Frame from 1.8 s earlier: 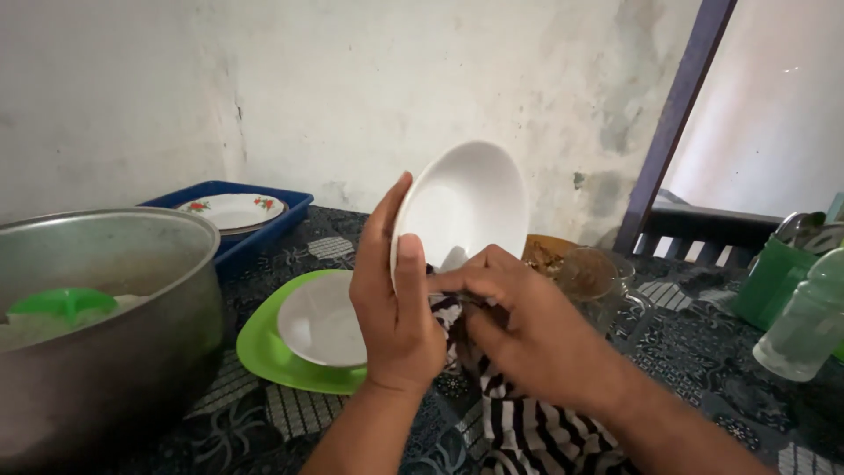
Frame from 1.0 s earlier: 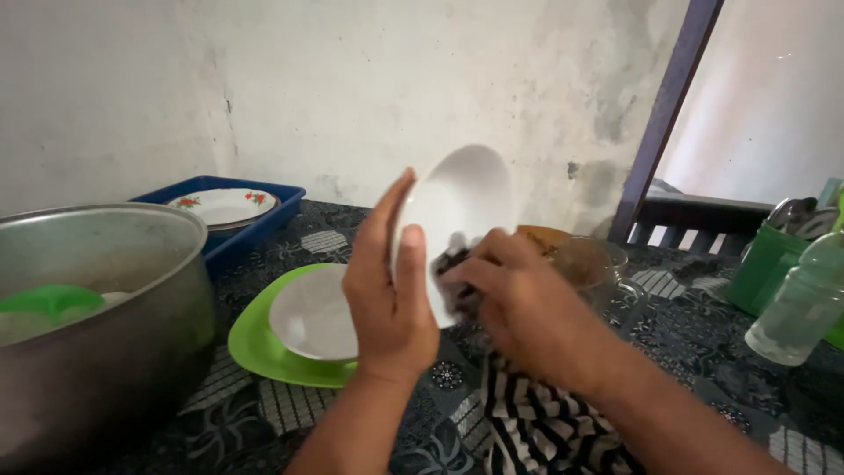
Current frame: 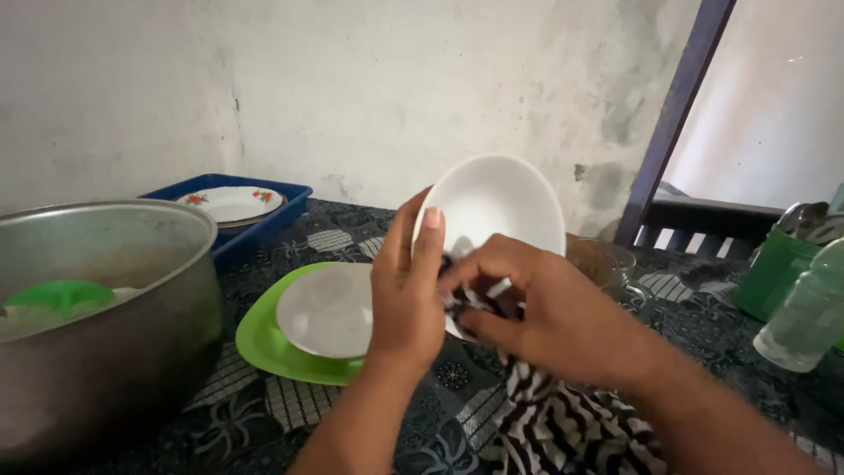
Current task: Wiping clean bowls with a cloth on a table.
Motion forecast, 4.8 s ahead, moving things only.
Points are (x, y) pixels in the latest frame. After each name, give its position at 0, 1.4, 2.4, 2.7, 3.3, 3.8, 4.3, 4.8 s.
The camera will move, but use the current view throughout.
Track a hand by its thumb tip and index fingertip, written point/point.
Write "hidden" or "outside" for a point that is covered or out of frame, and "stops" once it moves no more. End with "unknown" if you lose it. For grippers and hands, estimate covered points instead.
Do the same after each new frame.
white bowl with rooster pattern: (488, 235) (430, 224) (393, 252) (400, 256) (472, 271) (475, 225) (473, 230) (468, 265)
black and white striped cloth: (567, 420) (561, 424) (561, 424) (561, 424) (557, 332) (511, 416) (515, 419) (541, 378)
left hand: (426, 213)/(443, 190) (339, 208)/(395, 209) (304, 225)/(338, 209) (320, 218)/(357, 209) (414, 225)/(442, 243) (376, 227)/(448, 240) (388, 225)/(457, 240) (380, 218)/(417, 222)
right hand: (464, 319)/(450, 284) (466, 298)/(463, 268) (498, 290)/(537, 314) (482, 367)/(516, 361) (579, 177)/(592, 157) (437, 291)/(423, 252) (460, 260)/(456, 230) (540, 214)/(529, 194)

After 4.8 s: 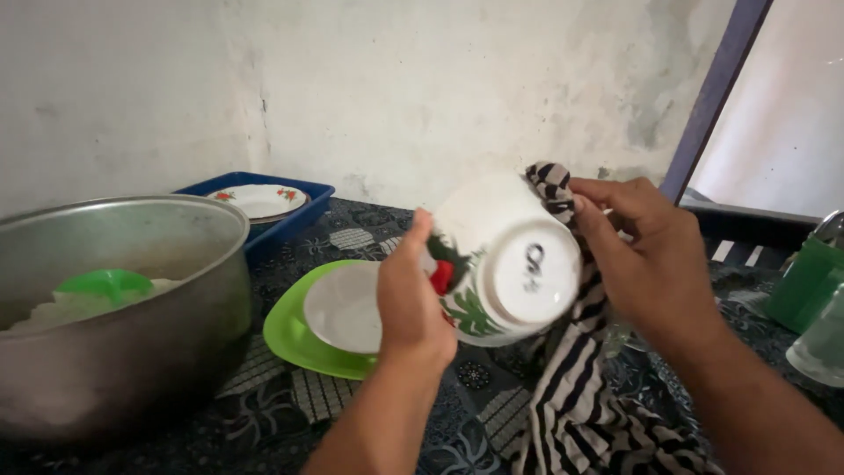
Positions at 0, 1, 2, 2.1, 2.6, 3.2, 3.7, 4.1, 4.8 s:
white bowl with rooster pattern: (501, 261) (446, 248) (499, 280) (498, 282) (507, 283) (447, 253) (439, 256) (429, 248) (428, 243)
black and white striped cloth: (578, 376) (562, 394) (577, 395) (576, 408) (564, 405) (534, 434) (540, 399) (528, 423) (522, 407)
left hand: (415, 212)/(450, 217) (358, 238)/(387, 232) (430, 220)/(479, 231) (418, 218)/(492, 225) (430, 219)/(511, 237) (376, 241)/(404, 230) (357, 251)/(386, 227) (348, 253)/(378, 226) (347, 250)/(372, 220)
right hand: (578, 212)/(566, 192) (558, 232)/(556, 217) (560, 218)/(560, 203) (526, 240)/(525, 220) (539, 229)/(540, 210) (474, 326)/(440, 295) (507, 268)/(509, 246) (469, 319)/(460, 300) (475, 292)/(472, 279)

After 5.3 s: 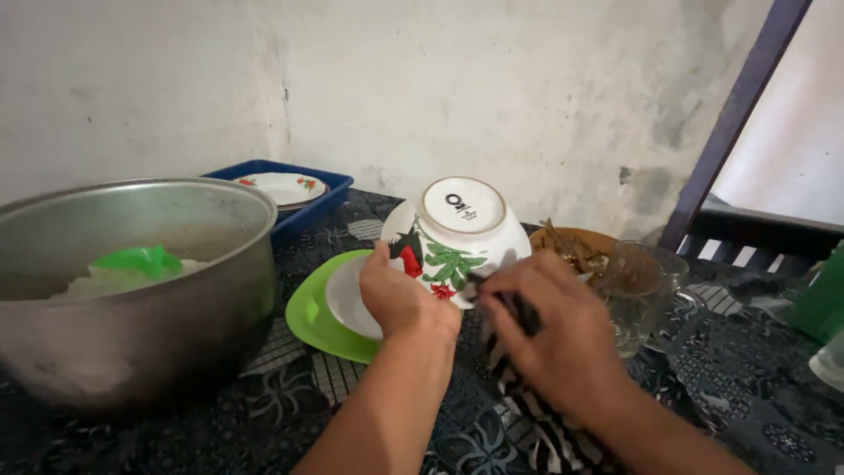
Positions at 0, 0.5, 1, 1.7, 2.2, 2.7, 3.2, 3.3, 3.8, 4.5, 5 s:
white bowl with rooster pattern: (456, 243) (452, 243) (457, 241) (451, 245) (457, 242) (459, 237) (477, 253) (477, 255) (462, 233) (534, 265) (521, 274)
black and white striped cloth: (538, 416) (539, 412) (545, 415) (558, 397) (550, 414) (539, 419) (568, 390) (567, 389) (548, 401) (593, 402) (590, 407)
left hand: (377, 245)/(401, 223) (373, 247)/(396, 223) (376, 245)/(403, 220) (372, 245)/(396, 218) (376, 245)/(401, 216) (376, 240)/(400, 212) (396, 228)/(425, 208) (398, 226)/(425, 207) (375, 235)/(399, 210) (483, 220)/(497, 263) (466, 215)/(500, 262)
right hand: (485, 308)/(489, 292) (493, 305)/(503, 291) (490, 310)/(502, 295) (524, 286)/(535, 275) (502, 297)/(517, 283) (488, 315)/(478, 291) (562, 245)/(568, 223) (560, 245)/(562, 226) (514, 272)/(516, 256) (592, 236)/(579, 228) (568, 236)/(565, 216)

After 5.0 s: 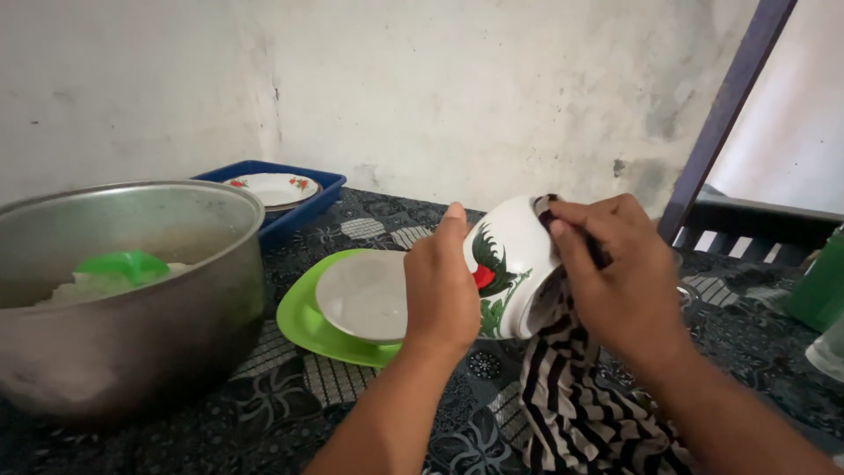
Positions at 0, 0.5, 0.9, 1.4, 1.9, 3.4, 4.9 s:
white bowl with rooster pattern: (512, 267) (511, 268) (500, 275) (506, 280) (501, 275) (493, 264) (438, 234)
black and white striped cloth: (583, 398) (574, 396) (574, 396) (575, 398) (569, 400) (570, 370) (519, 367)
left hand: (454, 207)/(491, 255) (455, 212)/(501, 261) (444, 206)/(491, 243) (449, 201)/(491, 265) (442, 199)/(500, 249) (447, 199)/(473, 229) (352, 214)/(387, 196)
right hand: (558, 227)/(556, 207) (544, 237)/(533, 207) (542, 260)/(526, 247) (559, 261)/(537, 248) (540, 258)/(516, 229) (553, 238)/(538, 219) (514, 298)/(484, 261)

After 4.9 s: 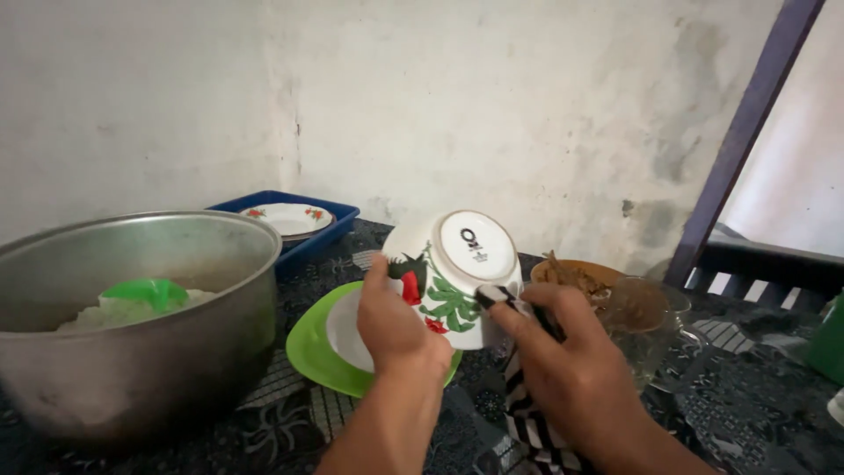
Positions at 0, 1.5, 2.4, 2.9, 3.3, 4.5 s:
white bowl with rooster pattern: (452, 278) (495, 294) (517, 288) (477, 277) (496, 289) (545, 287)
black and white striped cloth: (531, 416) (572, 419) (579, 419) (550, 421) (561, 424) (582, 426)
left hand: (372, 257)/(405, 240) (430, 245)/(460, 249) (456, 237)/(483, 250) (419, 237)/(453, 255) (440, 236)/(469, 248) (597, 348)/(550, 290)
right hand: (526, 345)/(497, 308) (564, 286)/(568, 269) (585, 276)/(593, 264) (523, 317)/(526, 298) (539, 304)/(543, 285) (579, 264)/(556, 288)

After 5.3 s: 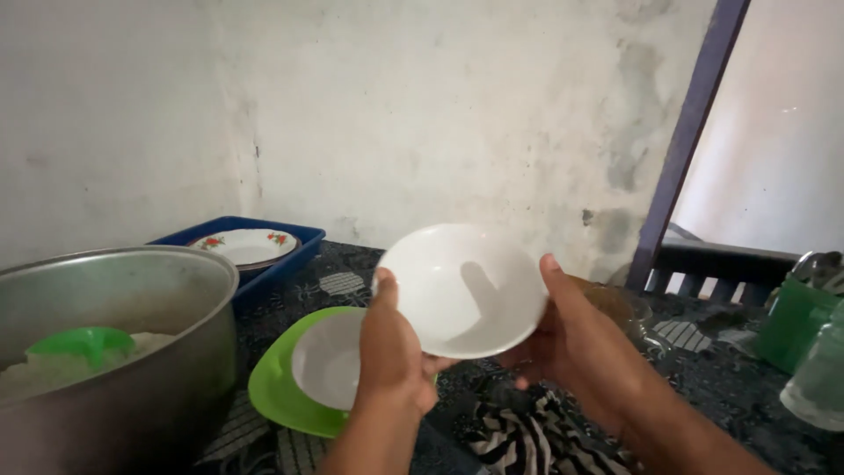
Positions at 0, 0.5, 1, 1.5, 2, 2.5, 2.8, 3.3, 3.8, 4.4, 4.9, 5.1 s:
white bowl with rooster pattern: (462, 290) (419, 280) (416, 284) (418, 281) (409, 266) (447, 266) (424, 258) (465, 278) (497, 316) (450, 271) (434, 261) (468, 282)
black and white striped cloth: (543, 439) (543, 439) (543, 439) (500, 439) (552, 381) (544, 379) (537, 396) (554, 394) (597, 388) (545, 397) (539, 404) (551, 400)
left hand: (387, 268)/(415, 282) (343, 268)/(359, 270) (344, 267)/(360, 269) (347, 265)/(361, 269) (336, 257)/(348, 250) (368, 254)/(394, 229) (341, 261)/(367, 232) (400, 263)/(418, 231) (439, 259)/(452, 244) (390, 262)/(399, 231) (379, 257)/(373, 221) (418, 265)/(421, 220)
right hand: (546, 263)/(506, 299) (521, 368)/(530, 368) (514, 379)/(546, 380) outside (575, 294)/(587, 304) (534, 252)/(544, 255) (512, 288)/(518, 295) (541, 272)/(551, 273) (562, 264)/(573, 256) (522, 286)/(534, 295) (499, 292)/(513, 301) (538, 276)/(551, 285)

